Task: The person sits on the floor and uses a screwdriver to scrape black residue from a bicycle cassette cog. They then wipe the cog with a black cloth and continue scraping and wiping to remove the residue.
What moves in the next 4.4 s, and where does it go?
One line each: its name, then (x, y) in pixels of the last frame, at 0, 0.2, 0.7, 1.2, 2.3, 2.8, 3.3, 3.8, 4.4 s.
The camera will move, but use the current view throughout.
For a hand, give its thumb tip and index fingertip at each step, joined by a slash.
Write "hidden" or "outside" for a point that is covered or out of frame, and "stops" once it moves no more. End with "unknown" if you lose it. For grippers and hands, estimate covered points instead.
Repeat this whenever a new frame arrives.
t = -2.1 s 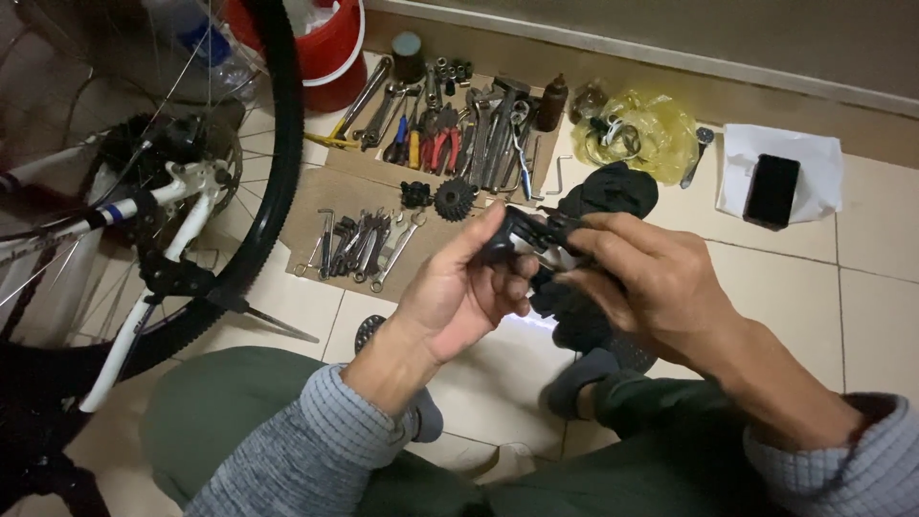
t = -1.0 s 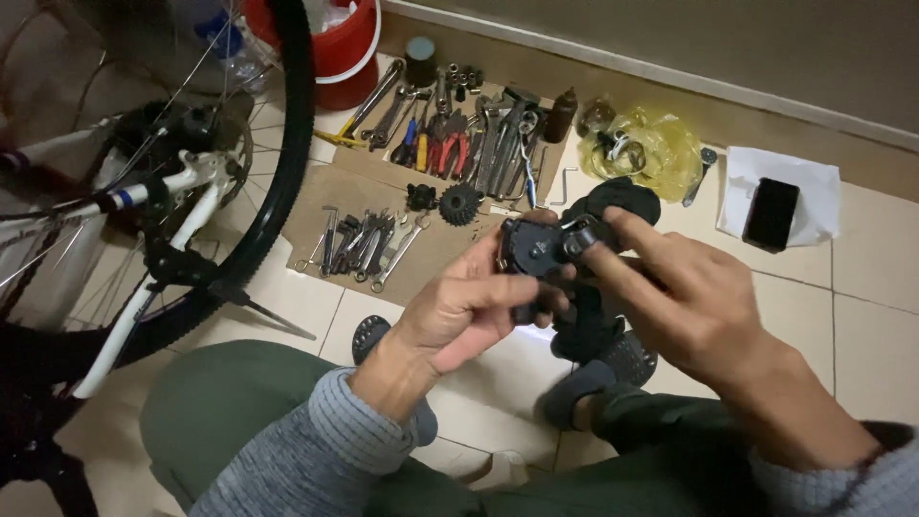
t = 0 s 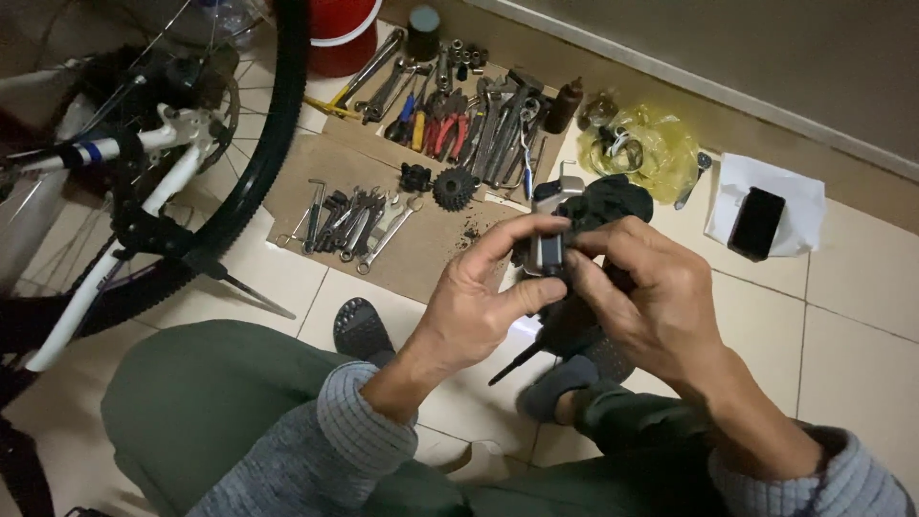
black bicycle gear shifter with ring clamp: (547, 244) (550, 234) (553, 210) (522, 152) (485, 134) (478, 137) (480, 141) (485, 146) (472, 136)
wooden-handled screwdriver: (553, 335) (550, 331) (550, 333) (488, 167) (412, 79) (413, 81) (415, 80) (428, 95) (434, 105)
left hand: (559, 288)/(562, 225) (546, 266)/(556, 213) (568, 240)/(575, 183) (525, 163)/(545, 125) (486, 151)/(478, 106) (478, 151)/(472, 113) (481, 157)/(474, 117) (481, 154)/(478, 124) (468, 147)/(471, 127)
right hand: (572, 259)/(570, 244) (569, 272)/(567, 249) (587, 239)/(583, 226) (544, 176)/(544, 167) (493, 150)/(496, 145) (489, 155)/(492, 151) (488, 158)/(491, 154) (499, 170)/(503, 162) (507, 161)/(509, 157)

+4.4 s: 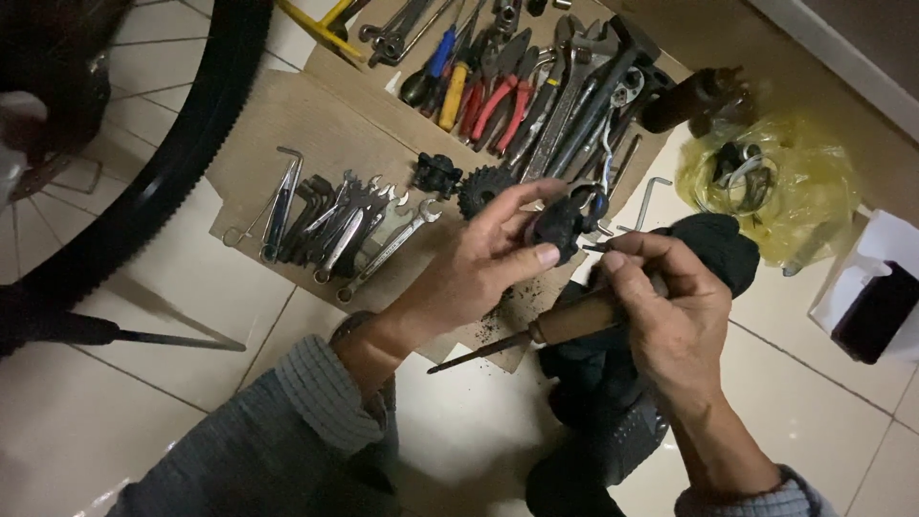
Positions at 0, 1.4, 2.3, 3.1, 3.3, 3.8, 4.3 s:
black bicycle gear shifter with ring clamp: (564, 224) (446, 198) (504, 235) (534, 259) stops
wooden-handled screwdriver: (540, 332) (425, 329) (553, 380) stops
left hand: (555, 260)/(562, 191) (445, 203)/(450, 174) (468, 200)/(518, 206) (517, 228)/(547, 234) (516, 226)/(541, 223) (544, 265)/(557, 230) (550, 269)/(558, 236)
right hand: (607, 258)/(611, 243) (456, 278)/(468, 271) (619, 311)/(636, 293) (561, 277)/(563, 253) (576, 268)/(576, 247) (570, 269)/(574, 260) (568, 264)/(569, 268)

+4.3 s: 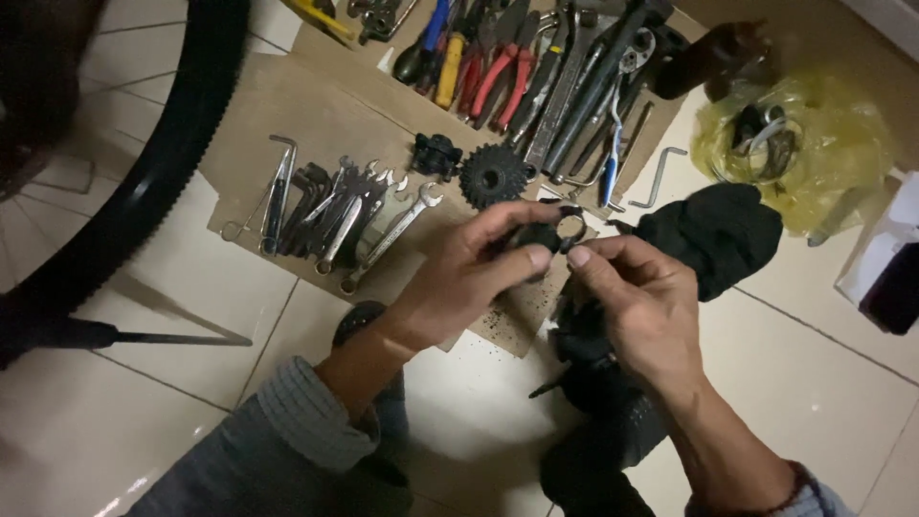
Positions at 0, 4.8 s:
black bicycle gear shifter with ring clamp: (538, 238) (504, 245)
left hand: (551, 256)/(561, 219) (531, 260)/(530, 232)

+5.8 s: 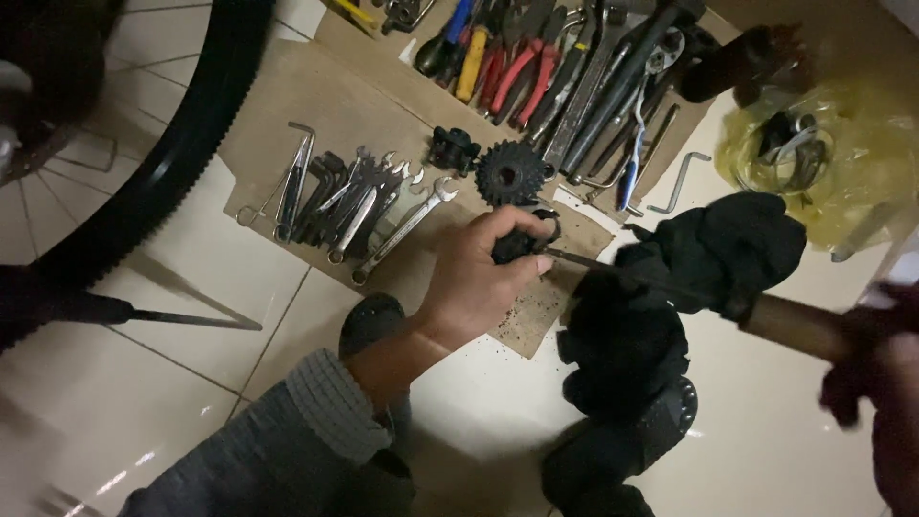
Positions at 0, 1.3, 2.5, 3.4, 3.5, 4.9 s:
black bicycle gear shifter with ring clamp: (520, 243) (529, 243) (493, 233) (501, 224) (500, 224) (491, 202)
wooden-handled screwdriver: (740, 309) (741, 299) (630, 257) (641, 259) (633, 254) (647, 254)
left hand: (550, 261)/(550, 235) (562, 260)/(557, 237) (524, 251)/(511, 232) (529, 245)/(522, 226) (531, 242)/(522, 226) (511, 215)/(513, 204)
right hand: (831, 390)/(863, 320) (856, 366)/(872, 299) (661, 293)/(694, 216) (678, 296)/(686, 218) (665, 296)/(684, 225) (732, 275)/(727, 258)

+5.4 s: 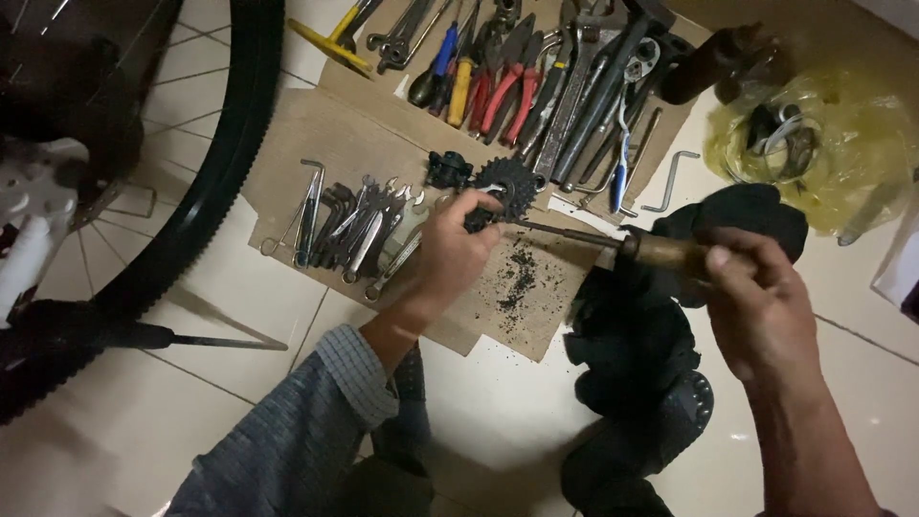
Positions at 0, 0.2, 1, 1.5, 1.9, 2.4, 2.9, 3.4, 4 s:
wooden-handled screwdriver: (629, 246) (623, 252) (617, 259) (612, 270) (606, 288) (594, 288) (579, 274) (585, 288) (611, 279)
left hand: (502, 226)/(503, 212) (493, 227)/(500, 215) (489, 232)/(497, 216) (490, 230)/(498, 217) (492, 234)/(503, 221) (492, 242)/(502, 224) (495, 239)/(498, 223) (521, 241)/(501, 225) (511, 235)/(499, 223)
right hand: (713, 260)/(711, 246) (692, 298)/(707, 244) (690, 273)/(681, 261) (670, 283)/(658, 294) (640, 326)/(631, 306) (589, 302)/(599, 281) (572, 279)/(579, 274) (592, 314)/(594, 298) (608, 299)/(616, 282)

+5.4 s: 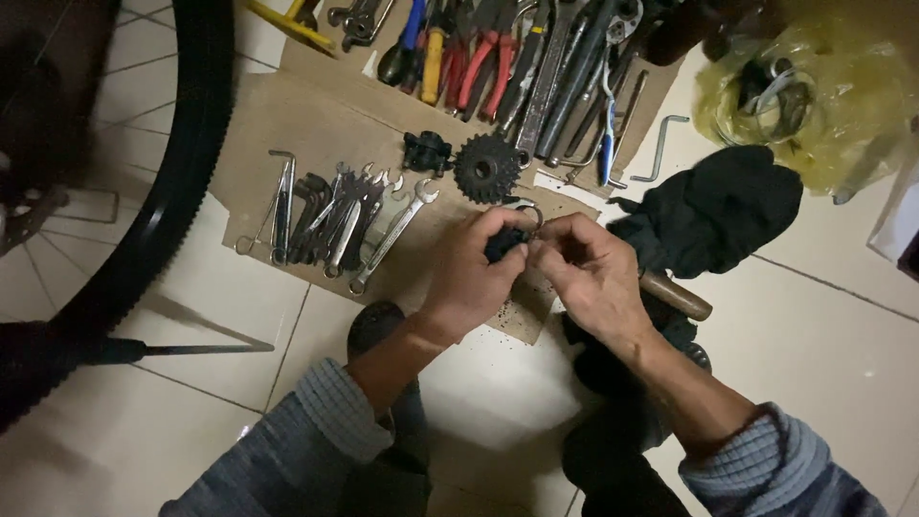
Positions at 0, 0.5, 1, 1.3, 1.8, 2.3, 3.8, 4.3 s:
black bicycle gear shifter with ring clamp: (507, 238) (426, 209) (401, 231) (405, 237) (410, 233) (484, 249) (483, 239) (488, 255)
small dark screw: (528, 243) hidden hidden hidden (441, 251) hidden hidden hidden
left hand: (526, 243)/(534, 221) (447, 219)/(443, 194) (424, 239)/(417, 218) (430, 243)/(423, 221) (432, 244)/(430, 213) (507, 269)/(503, 205) (476, 273)/(487, 226) (482, 234)/(502, 237)
right hand: (537, 244)/(534, 236) (517, 252)/(514, 243) (461, 267)/(466, 259) (458, 261)/(462, 254) (489, 249)/(489, 238) (502, 246)/(505, 236) (515, 247)/(509, 227) (500, 252)/(504, 244)

